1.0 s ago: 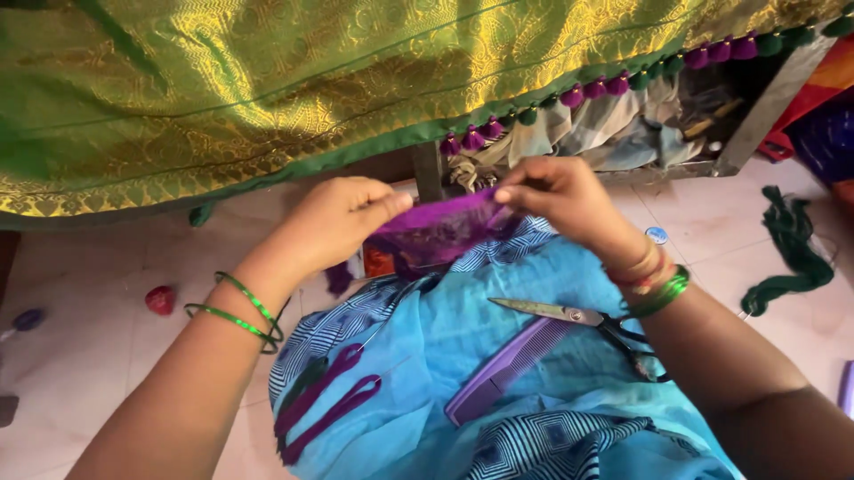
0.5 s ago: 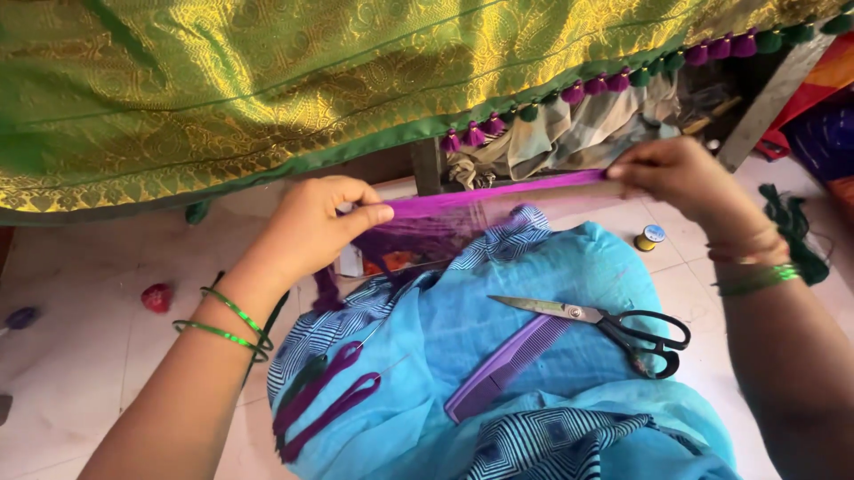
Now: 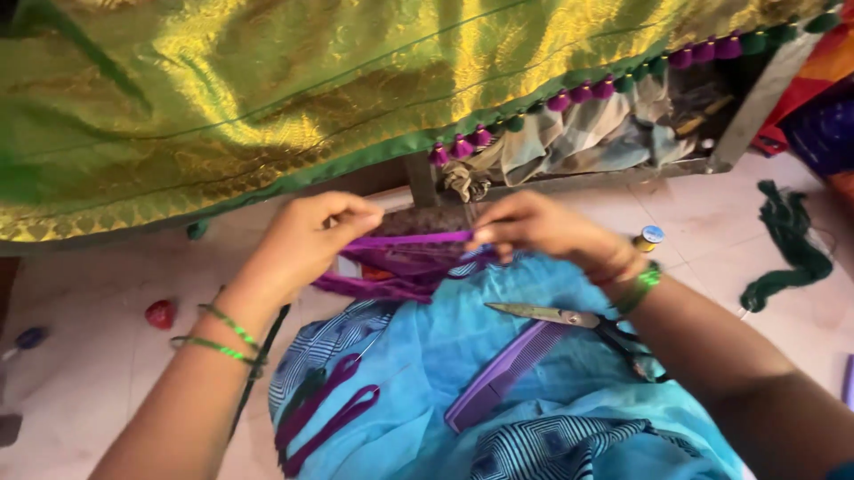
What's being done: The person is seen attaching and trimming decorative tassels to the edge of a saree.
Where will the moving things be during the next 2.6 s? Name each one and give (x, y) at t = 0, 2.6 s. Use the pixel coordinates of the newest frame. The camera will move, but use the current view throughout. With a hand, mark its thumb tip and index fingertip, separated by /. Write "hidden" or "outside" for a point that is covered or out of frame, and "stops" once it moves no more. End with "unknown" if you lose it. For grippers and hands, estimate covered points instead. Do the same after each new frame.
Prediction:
left hand: (376, 228)/(374, 223) (435, 341)/(424, 350)

